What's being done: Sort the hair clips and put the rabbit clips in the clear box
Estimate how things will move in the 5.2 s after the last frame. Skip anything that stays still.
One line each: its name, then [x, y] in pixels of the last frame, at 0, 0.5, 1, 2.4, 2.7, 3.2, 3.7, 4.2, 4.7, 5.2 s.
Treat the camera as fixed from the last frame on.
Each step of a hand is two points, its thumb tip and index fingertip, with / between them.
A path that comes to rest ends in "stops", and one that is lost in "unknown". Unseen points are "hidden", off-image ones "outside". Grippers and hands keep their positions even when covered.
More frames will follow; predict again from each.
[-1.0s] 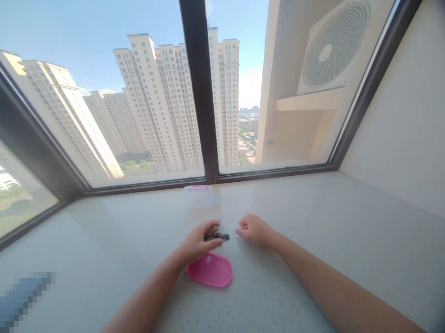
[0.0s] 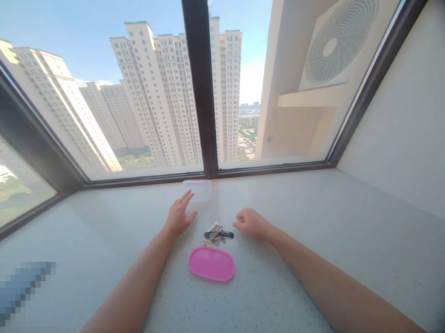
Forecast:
pink oval lid: [211, 265] [211, 265] [211, 265] [214, 264] [210, 268] [187, 225] [183, 231] stops
clear box with pink handle: [197, 191] [196, 194] [201, 196] [232, 202] stops
left hand: [195, 211]/[195, 194] [194, 210]/[197, 200] [196, 211]/[199, 204] [203, 251]/[199, 249] [197, 255]/[196, 255] [175, 226]/[174, 230] [189, 229]/[182, 231] [214, 238]/[217, 238] [211, 237]/[216, 232] [217, 232]/[216, 231]
right hand: [237, 225]/[247, 224] [238, 224]/[247, 223] [237, 224]/[247, 223] [239, 212]/[243, 201] [239, 216]/[243, 203] [247, 218]/[252, 218] [226, 238]/[221, 235] [225, 242]/[224, 233] [227, 236]/[223, 230] [226, 230]/[221, 226]

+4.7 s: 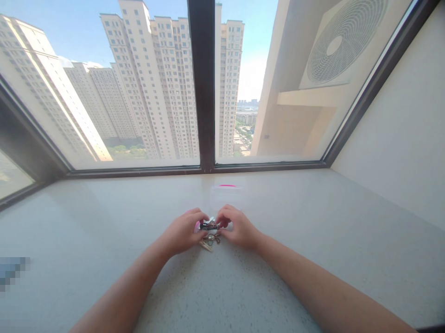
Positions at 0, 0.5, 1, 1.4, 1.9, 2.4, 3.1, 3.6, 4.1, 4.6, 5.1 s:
wire rabbit hair clip: hidden [210, 224] [205, 209] [201, 207] [200, 207] [207, 210] [210, 215] [207, 211] [208, 213] [209, 213] [205, 214]
wire rabbit hair clip: hidden hidden hidden [216, 236] [215, 234] [218, 220] [215, 216] [219, 216] stops
long black hair clip: [211, 227] [217, 227] [223, 229] stops
left hand: [204, 232]/[210, 227] [211, 227]/[210, 227] [203, 215]/[200, 216] [202, 214]/[199, 214] [204, 216]/[199, 214] [212, 221]/[208, 218] [221, 224]/[220, 221] [214, 217]/[212, 221] [214, 223]/[213, 222] stops
right hand: [221, 232]/[217, 226] [220, 226]/[216, 222] [218, 237]/[215, 232] [217, 242]/[213, 238] [217, 237]/[214, 236] [216, 223]/[216, 220] [217, 221]/[216, 220] [217, 220]/[220, 220] [217, 228]/[219, 224] [215, 228]/[218, 225] [218, 226]/[219, 221]

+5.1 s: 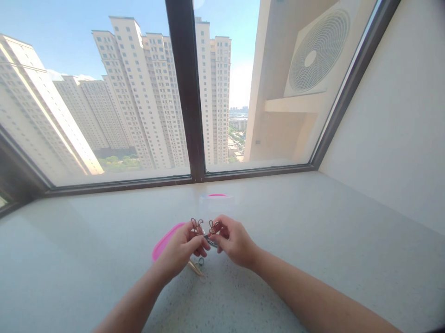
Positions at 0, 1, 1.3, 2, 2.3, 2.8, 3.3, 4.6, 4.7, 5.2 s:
left hand: [205, 237]/[205, 237] [203, 229]/[204, 228] [207, 232]/[206, 230] [207, 232]/[206, 224] [207, 232]/[206, 218] [207, 231]/[205, 215] stops
right hand: [211, 239]/[212, 232] [213, 238]/[213, 232] [213, 238]/[211, 224] [213, 237]/[211, 218] stops

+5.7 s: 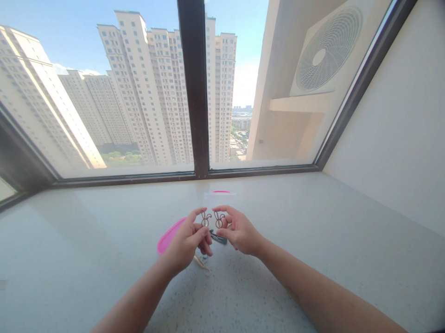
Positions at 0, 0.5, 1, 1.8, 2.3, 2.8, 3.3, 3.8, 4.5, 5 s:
left hand: [210, 226]/[208, 211] [210, 227]/[208, 212] [209, 227]/[208, 215] [205, 226]/[206, 215] [206, 226]/[207, 216] [207, 226]/[208, 216] [206, 224]/[208, 222] [207, 225]/[208, 230] [205, 226]/[210, 232] [205, 223]/[208, 229]
right hand: [217, 232]/[213, 212] [216, 237]/[211, 217] [215, 237]/[212, 221] [215, 235]/[213, 222] [218, 231]/[214, 215] [218, 230]/[214, 219] [215, 229]/[214, 227] stops

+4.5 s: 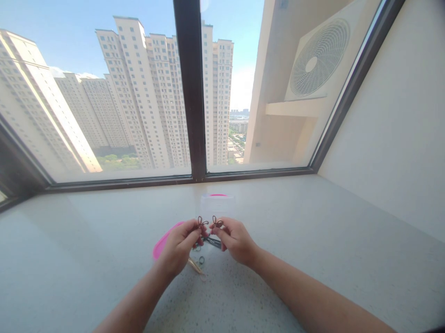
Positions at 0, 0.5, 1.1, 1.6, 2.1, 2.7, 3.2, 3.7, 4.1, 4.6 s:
left hand: [202, 230]/[207, 236] [202, 227]/[205, 233] [207, 230]/[205, 223] [210, 232]/[206, 229] [210, 233]/[208, 231] [211, 235]/[207, 232] [210, 234]/[208, 232] [207, 231]/[207, 229] [209, 233]/[209, 231] [208, 228]/[209, 228]
right hand: [214, 229]/[211, 232] [213, 230]/[209, 231] [213, 232]/[209, 230] [213, 231]/[209, 234] [212, 232]/[211, 232] [212, 234]/[211, 234] [212, 233]/[212, 233] [209, 236]/[209, 234] [209, 242]/[207, 245] [213, 236]/[211, 243]

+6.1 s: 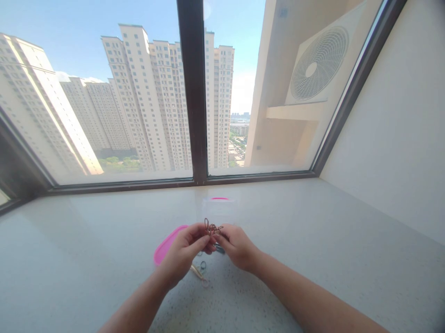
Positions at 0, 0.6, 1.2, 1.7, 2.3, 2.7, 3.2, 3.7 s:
wire rabbit hair clip: [209, 227] [204, 228] [201, 223] [200, 222] [204, 225] [206, 223] [201, 221] [203, 220]
wire rabbit hair clip: [216, 231] [221, 222] [217, 228] [217, 225] [216, 229] [212, 236] [218, 226] [219, 222]
left hand: [211, 236]/[216, 233] [210, 235]/[211, 230] [208, 231]/[209, 229] [207, 231]/[209, 227] [211, 236]/[210, 232] [211, 235]/[212, 234] [207, 231]/[206, 223] [207, 231]/[208, 222]
right hand: [213, 235]/[216, 247] [218, 230]/[221, 245] [213, 237]/[219, 251] [215, 234]/[219, 249] [214, 239]/[216, 253] [211, 247]/[218, 262] [216, 236]/[218, 250] [216, 232]/[222, 248]

